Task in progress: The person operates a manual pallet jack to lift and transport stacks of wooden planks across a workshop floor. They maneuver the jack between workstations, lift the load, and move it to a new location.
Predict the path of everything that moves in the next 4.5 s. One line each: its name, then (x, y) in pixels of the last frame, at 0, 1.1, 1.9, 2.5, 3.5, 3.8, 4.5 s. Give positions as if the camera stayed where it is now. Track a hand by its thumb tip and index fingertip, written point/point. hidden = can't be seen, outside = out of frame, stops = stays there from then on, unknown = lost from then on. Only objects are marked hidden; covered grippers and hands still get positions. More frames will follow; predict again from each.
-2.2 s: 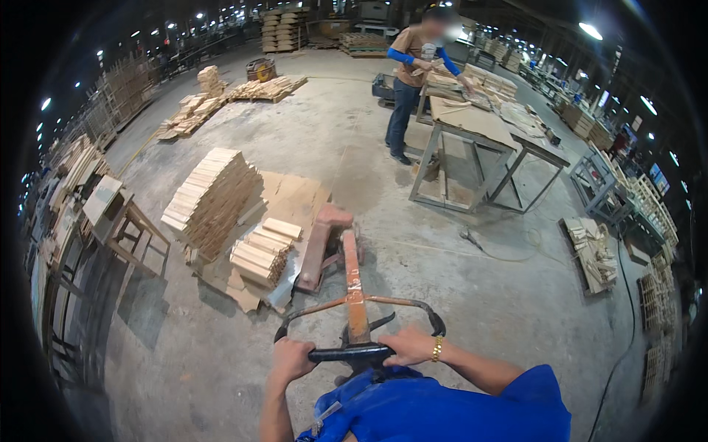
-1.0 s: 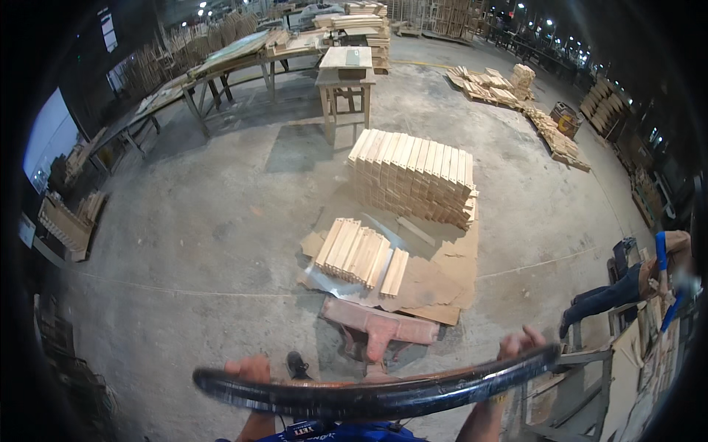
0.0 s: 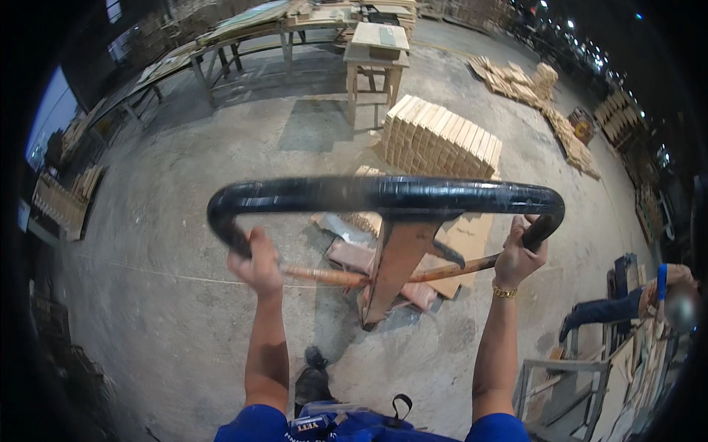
orange manual pallet jack: (382, 276) (403, 173) (332, 294) (333, 353) (357, 325) (354, 348) (292, 276)
cardboard-covered pallet stacked with wooden planks: (420, 188) (420, 188) (420, 188) (420, 188) (420, 188) (420, 188) (372, 181)
left hand: (256, 231)/(266, 253) (342, 113)/(342, 130) (251, 286)/(257, 300) (223, 352)/(228, 364) (182, 367)/(194, 377) outside (140, 344)/(150, 351)
right hand: (520, 219)/(526, 215) (519, 205)/(517, 200) (383, 394)/(383, 394) outside (450, 389)/(444, 372) (402, 236)/(401, 219) (290, 192)/(291, 177)

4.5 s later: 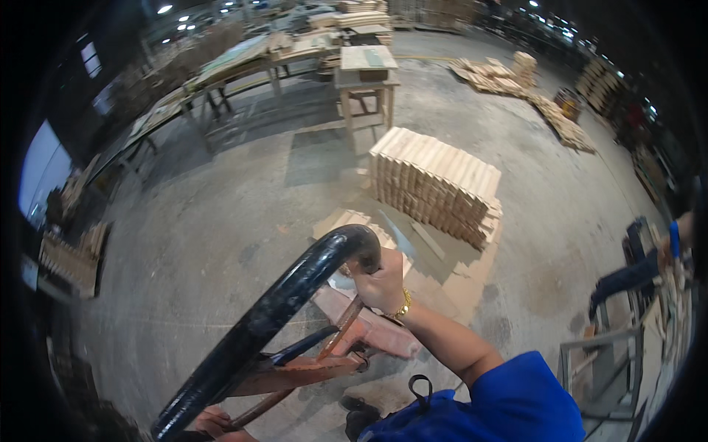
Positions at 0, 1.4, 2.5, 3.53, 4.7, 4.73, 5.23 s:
orange manual pallet jack: (363, 329) (248, 186) (340, 106) (424, 98) (480, 65) (481, 65) (485, 58)
cardboard-covered pallet stacked with wooden planks: (415, 223) (276, 134) (361, 79) (437, 82) (491, 56) (492, 55) (497, 51)
left hand: (206, 418)/(217, 422) (249, 145)/(246, 151) (347, 64)/(345, 72) (411, 42)/(407, 47) (465, 36)/(463, 40) (466, 36)/(463, 40) (470, 33)/(469, 36)
right hand: (348, 251)/(347, 237) (329, 197)/(338, 194) (428, 81)/(434, 82) (481, 56)/(484, 59) (518, 55)/(519, 54) stops

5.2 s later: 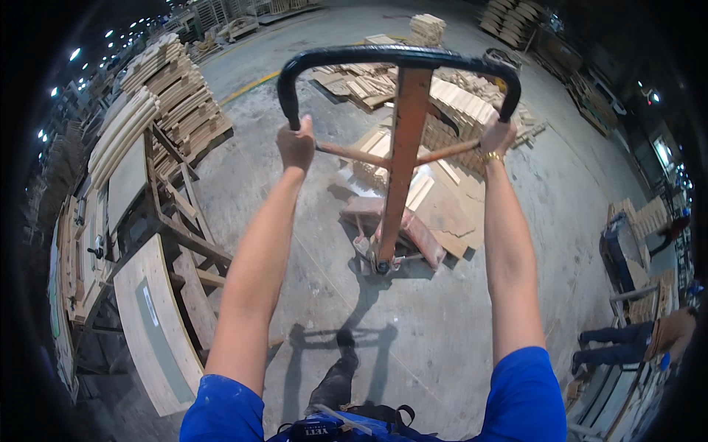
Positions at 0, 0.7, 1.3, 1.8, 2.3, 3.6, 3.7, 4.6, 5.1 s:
orange manual pallet jack: (393, 224) (390, 116) (409, 92) (409, 61) (390, 55) (390, 48) (387, 55) (361, 107) (336, 122)
cardboard-covered pallet stacked with wooden planks: (431, 157) (424, 76) (442, 61) (440, 38) (412, 35) (413, 26) (407, 31) (451, 131) (451, 131)
left hand: (309, 116)/(308, 130) (337, 50)/(334, 57) (344, 40)/(340, 48) (348, 31)/(347, 37) (354, 48)/(354, 53) (368, 25)/(368, 31) (370, 25)/(370, 31) (371, 40)/(370, 43) (310, 129)/(316, 142)
right hand: (496, 114)/(496, 108) (464, 63)/(464, 58) (458, 49)/(460, 49) (457, 60)/(459, 59) (467, 74)/(475, 72) (462, 49)/(467, 49) (462, 49)/(467, 48) (474, 70)/(476, 69) (431, 185)/(434, 188)

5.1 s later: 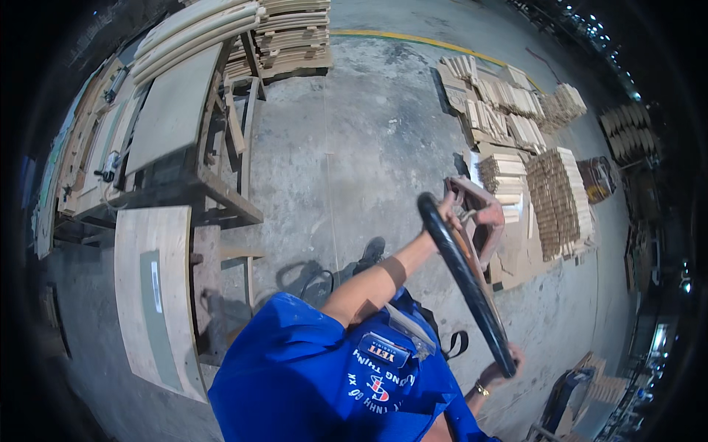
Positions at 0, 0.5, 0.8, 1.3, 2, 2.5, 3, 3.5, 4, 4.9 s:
orange manual pallet jack: (485, 215) (459, 313) (434, 370) (378, 405) (320, 407) (289, 432) outside outside outside outside
left hand: (452, 193)/(448, 214) (370, 268)/(367, 286) (316, 308)/(309, 325) (280, 344)/(275, 359) (256, 360)/(253, 375) (243, 380)/(242, 392) (224, 417)/(222, 425) outside outside outside
right hand: (510, 353)/(510, 354) (415, 401)/(420, 408) (366, 439)/outside outside outside outside outside outside outside outside

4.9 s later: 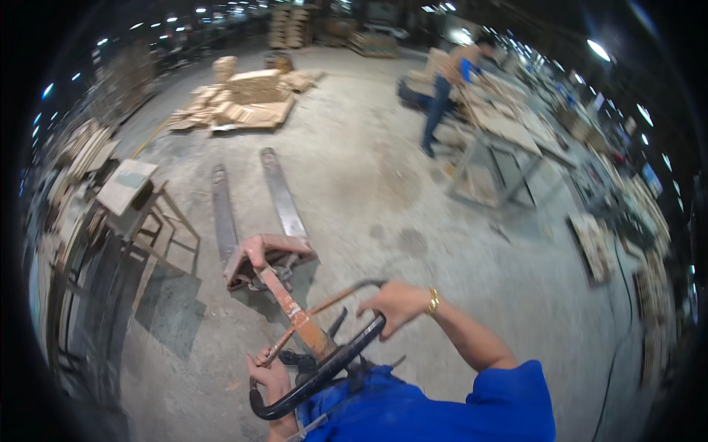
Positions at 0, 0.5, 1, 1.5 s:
orange manual pallet jack: (260, 252) (410, 353) outside outside
left hand: (242, 359)/(255, 368) (313, 432)/outside outside outside
right hand: (384, 342)/(361, 321) outside (543, 433)/(538, 427) outside

